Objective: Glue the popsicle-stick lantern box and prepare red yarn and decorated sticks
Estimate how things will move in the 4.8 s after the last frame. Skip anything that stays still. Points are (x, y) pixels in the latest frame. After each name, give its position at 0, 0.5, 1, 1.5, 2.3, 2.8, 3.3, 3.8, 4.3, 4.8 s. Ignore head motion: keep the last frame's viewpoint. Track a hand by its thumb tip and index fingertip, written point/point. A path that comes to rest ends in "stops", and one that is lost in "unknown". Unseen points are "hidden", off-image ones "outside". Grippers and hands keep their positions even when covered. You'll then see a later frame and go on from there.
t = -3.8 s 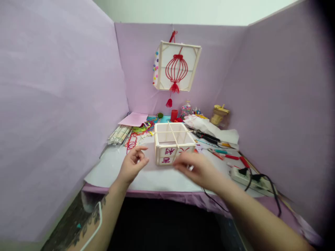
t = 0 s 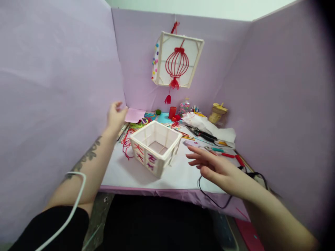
popsicle-stick lantern box with Chinese characters: (155, 148) (159, 150) (167, 142) (165, 142) (162, 143) (161, 142) (161, 143) (168, 142) stops
left hand: (129, 108)/(124, 104) (131, 149)/(128, 139) (133, 121)/(139, 121) (152, 147)/(145, 131) (161, 147)/(164, 145) (163, 148)/(164, 148) (157, 140)/(161, 137) (143, 137)/(149, 131) (169, 150)/(171, 151) (170, 149)/(170, 149)
right hand: (197, 163)/(187, 146) (181, 169)/(183, 151) (164, 194)/(157, 178) (187, 128)/(181, 126) (172, 145)/(167, 141) (170, 147)/(164, 146) (168, 149)/(163, 141) (186, 144)/(180, 140) (179, 149)/(173, 150) (179, 147)/(173, 149)

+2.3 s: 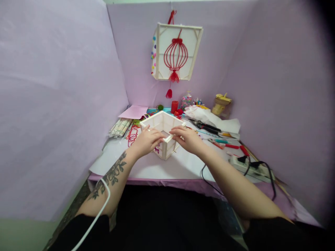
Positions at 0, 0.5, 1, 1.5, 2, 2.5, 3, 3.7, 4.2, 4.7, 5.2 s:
left hand: (162, 139)/(166, 138) (164, 140)/(165, 141) (158, 133)/(162, 131) (145, 131)/(150, 125) (171, 142)/(172, 143) (171, 141)/(171, 142) (172, 140)/(172, 139) (149, 126)/(154, 122) (164, 140)/(165, 142) (131, 123)/(135, 121) (174, 151)/(175, 136)
right hand: (173, 137)/(168, 134) (171, 139)/(166, 138) (170, 141)/(164, 134) (187, 135)/(181, 132) (180, 141)/(175, 142) (180, 139)/(174, 141) (180, 142)/(174, 140) (185, 136)/(180, 137) (175, 139)/(171, 142) (188, 134)/(182, 124) (188, 132)/(186, 121)

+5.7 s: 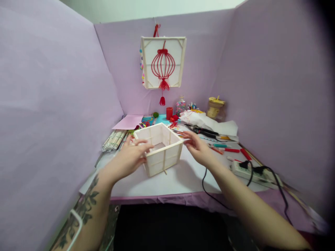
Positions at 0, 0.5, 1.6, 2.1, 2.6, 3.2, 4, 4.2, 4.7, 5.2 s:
popsicle-stick lantern box with Chinese characters: (159, 149) (154, 150) (161, 143) (159, 145) (155, 146) (149, 147) (152, 149) stops
lilac hot glue gun: (199, 146) (199, 146) (199, 146) (199, 146) (199, 146) (194, 142) (183, 123) (175, 120) (169, 120) (170, 120)
left hand: (145, 157)/(153, 149) (135, 151)/(132, 141) (137, 145)/(140, 146) (137, 152)/(138, 156) unknown
right hand: (186, 147)/(181, 135) (178, 149)/(174, 142) (183, 147)/(183, 149) (182, 142)/(182, 145) (198, 131)/(196, 133) (192, 147)/(196, 149) (184, 132)/(185, 132) (178, 129)/(180, 132) (175, 128)/(179, 132) (174, 128)/(179, 133)

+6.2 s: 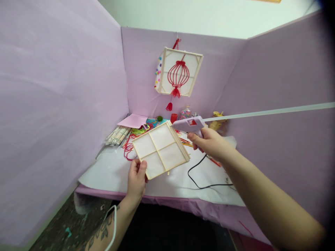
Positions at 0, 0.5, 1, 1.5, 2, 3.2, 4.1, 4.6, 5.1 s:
popsicle-stick lantern box with Chinese characters: (160, 150) (160, 149) (160, 149) (159, 149) (158, 148) (155, 147) (153, 147) stops
lilac hot glue gun: (192, 125) (192, 127) (192, 129) (192, 131) (193, 134) (197, 141) (202, 149) stops
right hand: (187, 134)/(190, 140) (187, 136)/(188, 139) (188, 138)/(189, 142) (188, 140)/(192, 146) (190, 142)/(191, 147) (193, 150)/(196, 155) (197, 159)/(203, 166) (199, 161)/(204, 166) (198, 160)/(197, 162)

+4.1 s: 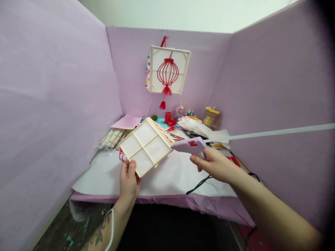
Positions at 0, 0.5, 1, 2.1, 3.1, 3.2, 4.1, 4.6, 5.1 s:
popsicle-stick lantern box with Chinese characters: (147, 147) (147, 147) (146, 147) (146, 147) (146, 147) (146, 147) (146, 147) (147, 150) (152, 156)
lilac hot glue gun: (192, 146) (194, 149) (192, 148) (193, 148) (193, 157) (193, 158) (192, 163) (204, 150) (207, 156)
left hand: (135, 160)/(134, 161) (135, 160)/(134, 162) (135, 160)/(133, 163) (135, 160)/(134, 162) (135, 160)/(133, 164) (135, 160)/(133, 164) (135, 161)/(133, 163) (136, 163)/(133, 166) (137, 168)/(135, 170)
right hand: (189, 157)/(196, 163) (191, 158)/(197, 163) (189, 157)/(190, 159) (190, 158)/(194, 163) (189, 165)/(188, 170) (189, 165)/(187, 170) (187, 170)/(185, 175) (198, 155)/(191, 158) (198, 162)/(192, 165)

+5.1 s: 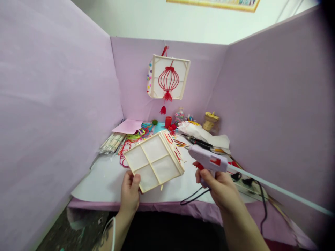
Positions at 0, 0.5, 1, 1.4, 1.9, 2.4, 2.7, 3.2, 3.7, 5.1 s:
popsicle-stick lantern box with Chinese characters: (154, 161) (161, 166) (163, 167) (164, 167) (163, 167) (163, 167) (163, 167) (162, 166) stops
lilac hot glue gun: (209, 161) (207, 162) (206, 160) (207, 160) (207, 161) (206, 163) (205, 163) (204, 165) (203, 166) (212, 164)
left hand: (139, 174)/(136, 175) (146, 180)/(143, 180) (148, 181)/(145, 182) (148, 181)/(145, 182) (147, 181)/(145, 182) (147, 181)/(144, 182) (147, 181)/(144, 182) (147, 180)/(144, 181) stops
right hand: (200, 167)/(194, 171) (199, 168)/(196, 163) (199, 167)/(197, 164) (199, 168)/(198, 164) (200, 169)/(198, 166) (200, 170)/(199, 170) (200, 171)/(197, 168) (199, 172)/(199, 172) (199, 173)/(198, 173) (203, 171)/(200, 166)

